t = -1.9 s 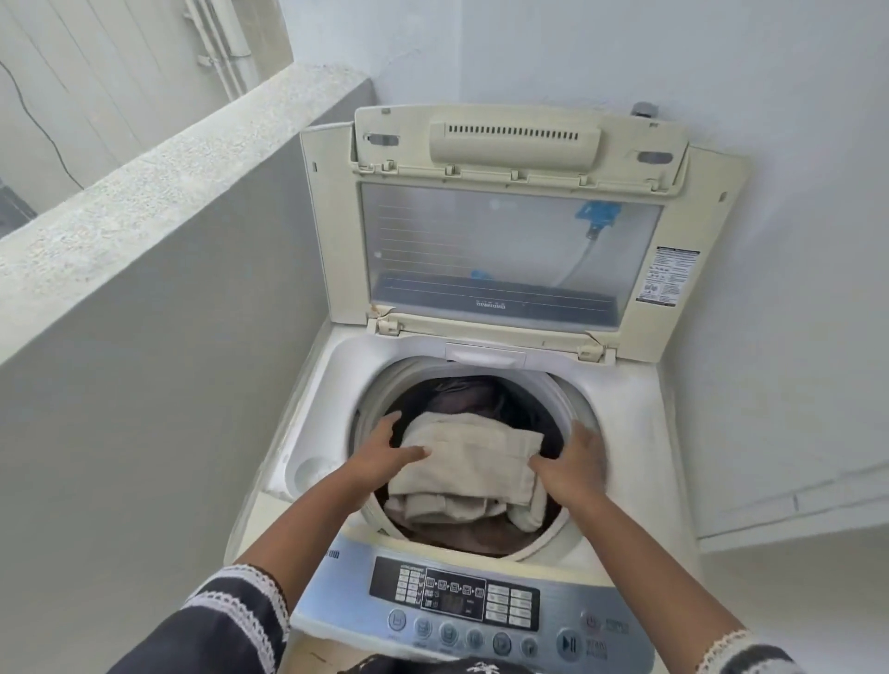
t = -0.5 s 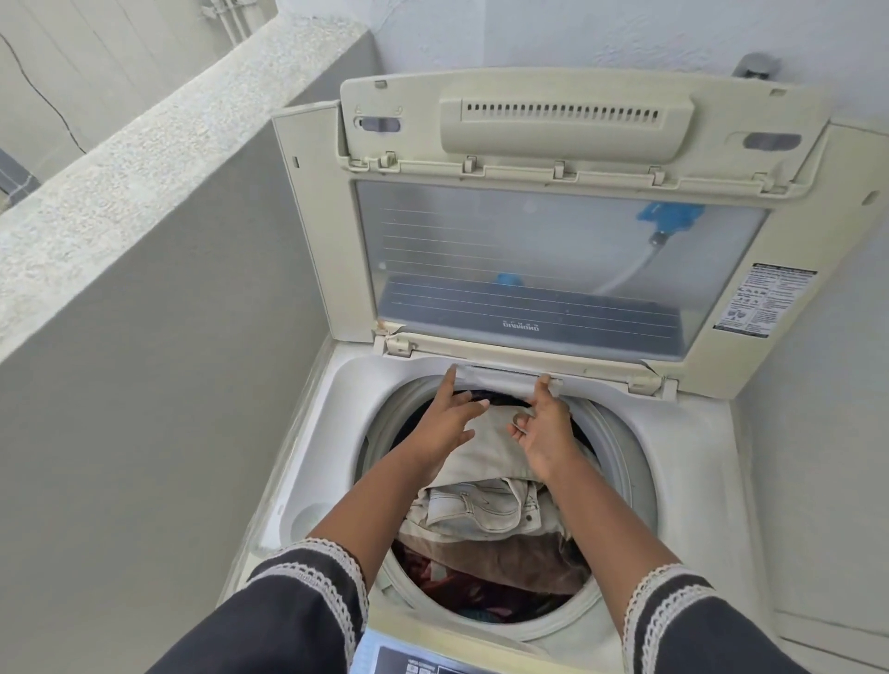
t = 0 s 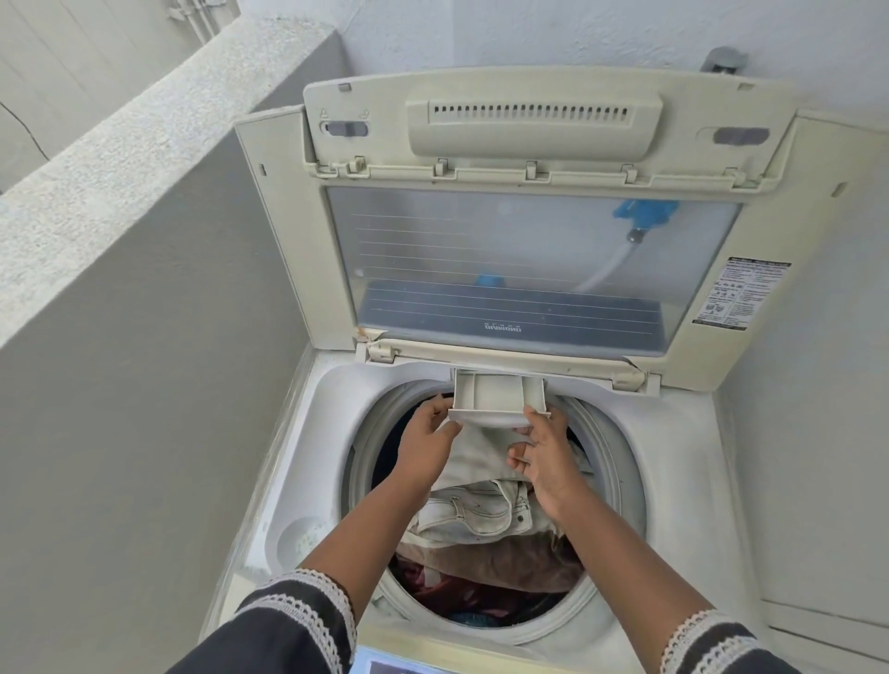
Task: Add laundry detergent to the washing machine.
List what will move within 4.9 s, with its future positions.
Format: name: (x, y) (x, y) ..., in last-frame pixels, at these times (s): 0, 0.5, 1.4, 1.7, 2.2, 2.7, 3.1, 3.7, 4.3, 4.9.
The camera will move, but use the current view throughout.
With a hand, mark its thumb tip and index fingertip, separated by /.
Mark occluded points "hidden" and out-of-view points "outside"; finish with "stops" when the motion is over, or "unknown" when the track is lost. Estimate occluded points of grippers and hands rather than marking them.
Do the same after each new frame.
white detergent drawer: (497, 399) (498, 397) (498, 417) stops
left hand: (458, 422)/(457, 403) (477, 425)/(458, 386) (410, 477)/(406, 443) (316, 502)/(313, 466) outside unknown
right hand: (524, 408)/(528, 410) (522, 401)/(530, 403) (472, 448)/(496, 433) (374, 442)/(401, 409) outside outside outside outside unknown

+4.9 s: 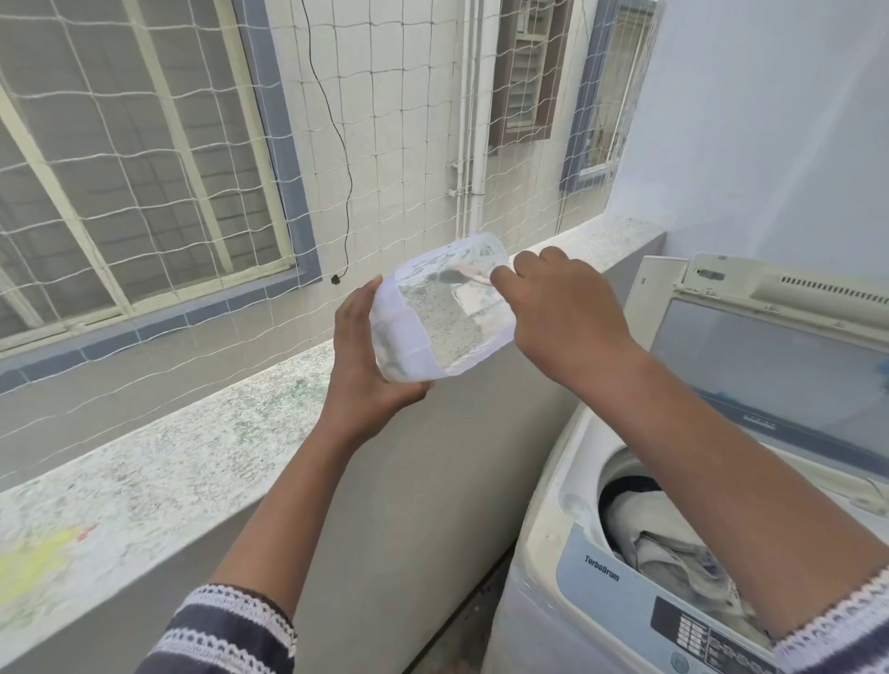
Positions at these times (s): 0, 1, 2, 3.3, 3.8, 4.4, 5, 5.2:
translucent plastic detergent tub: (444, 308) (447, 302) (427, 313) (364, 326) stops
pink plastic spoon: (476, 278) (460, 339) (458, 277) (728, 331) (797, 451) (763, 474) (786, 443) (763, 384)
left hand: (431, 381)/(380, 284) (442, 374)/(371, 275) (445, 360)/(367, 289) (665, 425)/(649, 406) (730, 465)/(711, 456) (741, 460)/(693, 463) (746, 452)/(705, 427) (717, 414)/(693, 385)
right hand: (551, 303)/(522, 288) (492, 336)/(474, 350) (511, 265)/(490, 276) (803, 333)/(790, 335) (864, 465)/(862, 464) (821, 498)/(799, 483) (855, 472)/(831, 451) (830, 416)/(812, 395)

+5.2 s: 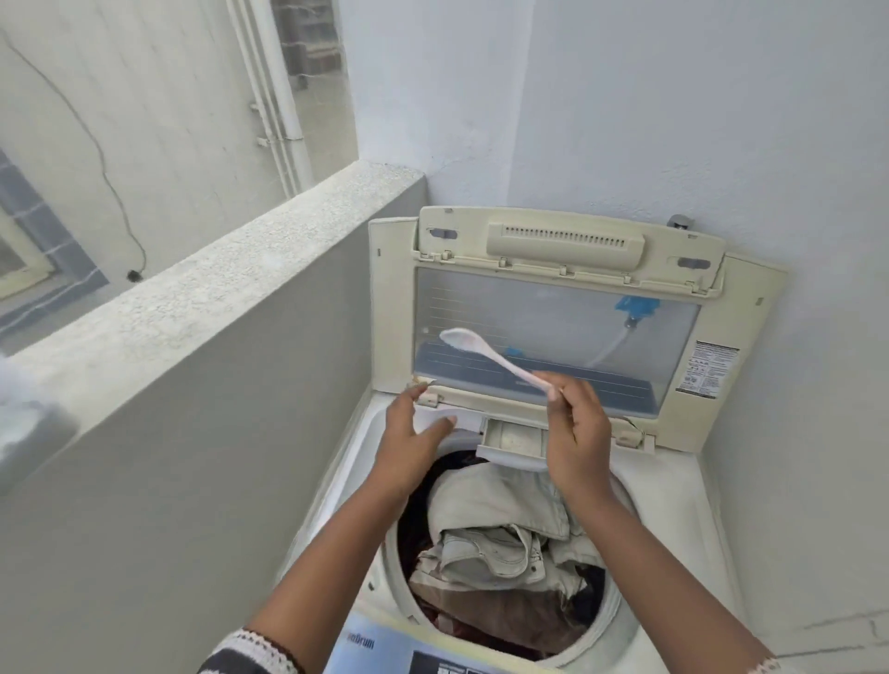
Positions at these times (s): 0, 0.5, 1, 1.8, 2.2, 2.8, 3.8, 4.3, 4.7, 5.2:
translucent plastic detergent tub: (25, 424) (25, 424) (4, 380) (79, 394) (39, 377) outside outside outside stops
pink plastic spoon: (500, 360) (104, 244) outside outside outside outside outside outside (285, 320) (550, 382)
left hand: (452, 414)/(431, 380) (38, 435)/outside outside outside outside outside outside (47, 510)/(53, 498) (278, 433)/(290, 431) (469, 422)/(466, 424)
right hand: (553, 391)/(534, 372) (239, 272)/(204, 258) outside outside outside outside outside outside (364, 310)/(333, 320) (603, 390)/(588, 388)

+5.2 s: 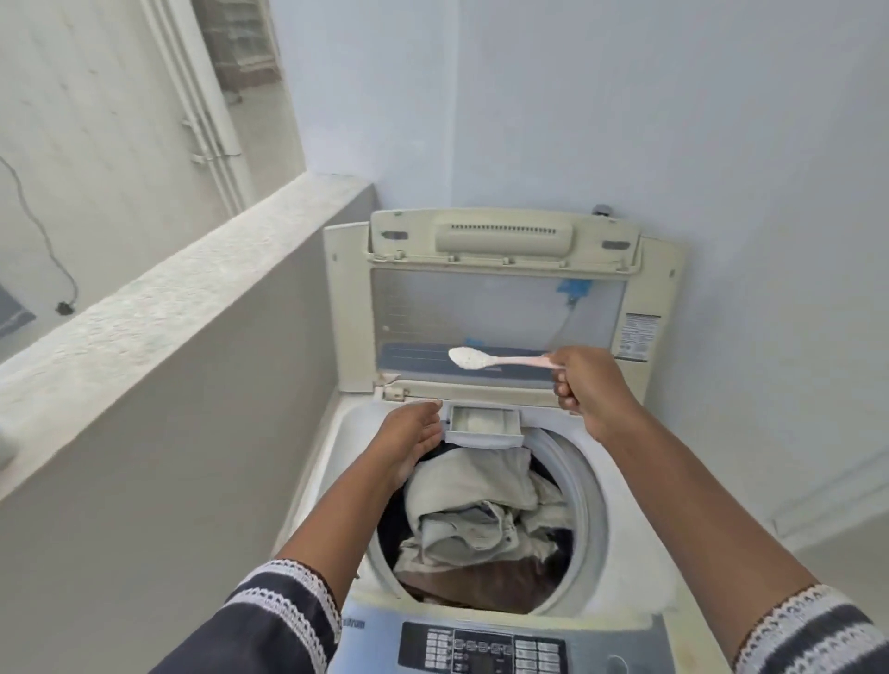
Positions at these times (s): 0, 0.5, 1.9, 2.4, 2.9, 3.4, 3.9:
pink plastic spoon: (508, 360) (509, 407) outside outside outside outside outside
left hand: (441, 406)/(438, 410) (463, 426)/(464, 426) (1, 408)/outside outside outside outside outside
right hand: (554, 362)/(541, 361) (540, 402)/(531, 409) (98, 302)/(63, 289) outside outside outside outside

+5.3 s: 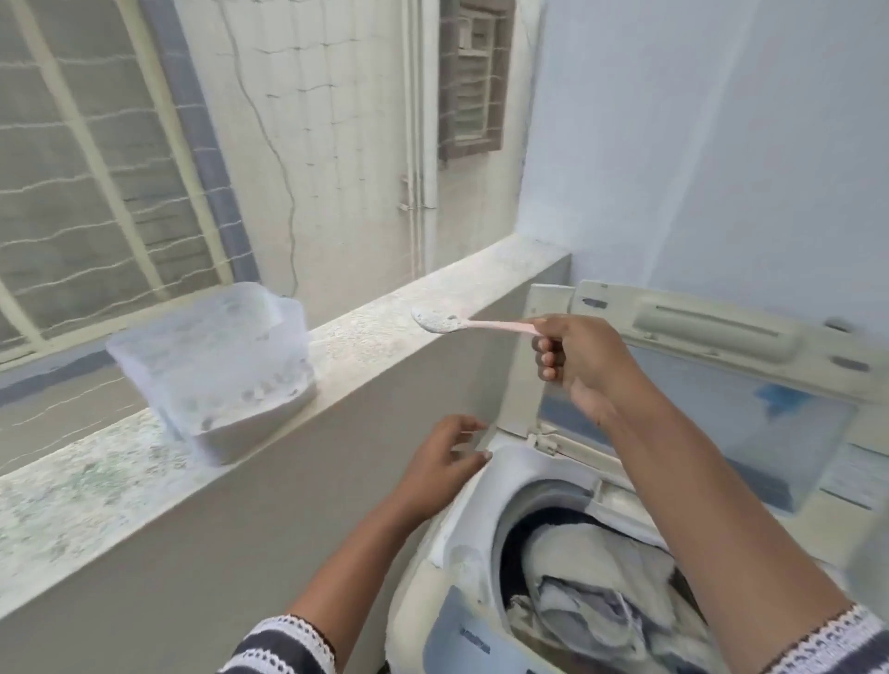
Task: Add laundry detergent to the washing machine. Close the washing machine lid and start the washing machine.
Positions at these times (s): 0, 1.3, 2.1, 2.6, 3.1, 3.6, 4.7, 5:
pink plastic spoon: (479, 324) (669, 499) (590, 441) (366, 286) (260, 345) (293, 315) hidden hidden
left hand: (486, 453)/(484, 429) (618, 516)/(616, 506) (499, 423)/(497, 403) (292, 407)/(281, 358) (222, 442)/(214, 396) (479, 472)/(483, 439) (599, 501)/(602, 445) (608, 506)/(602, 449)
right hand: (537, 330)/(517, 328) (717, 552)/(707, 517) (635, 460)/(624, 457) (427, 300)/(419, 300) (260, 304)/(277, 272) (527, 414)/(528, 393) (690, 560)/(707, 502) (684, 552)/(702, 501)

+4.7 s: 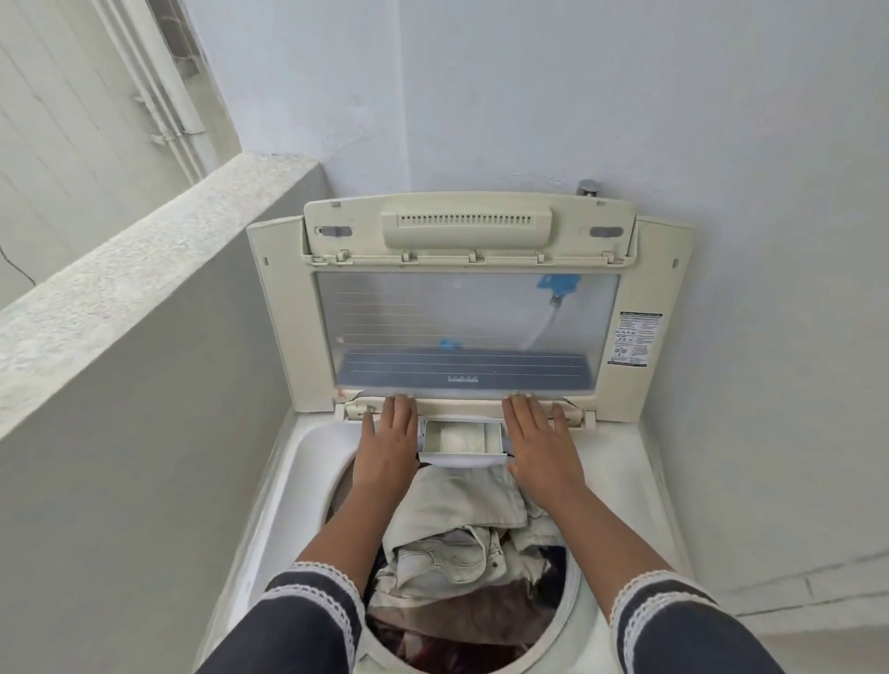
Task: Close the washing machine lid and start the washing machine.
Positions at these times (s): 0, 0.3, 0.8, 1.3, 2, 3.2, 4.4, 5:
washing machine lid: (467, 313) (467, 313) (467, 313) (467, 313) (467, 313) (467, 318) (454, 556) (452, 564)
left hand: (419, 452)/(406, 392) (431, 451)/(409, 395) (425, 435)/(414, 414) (409, 445)/(403, 405) (421, 416)/(401, 399) (444, 193)/(407, 213) outside/(392, 641) outside/(395, 669)
right hand: (514, 469)/(517, 407) (509, 462)/(513, 407) (524, 417)/(505, 414) (535, 449)/(527, 399) (502, 432)/(514, 407) (498, 204)/(526, 210) outside outside

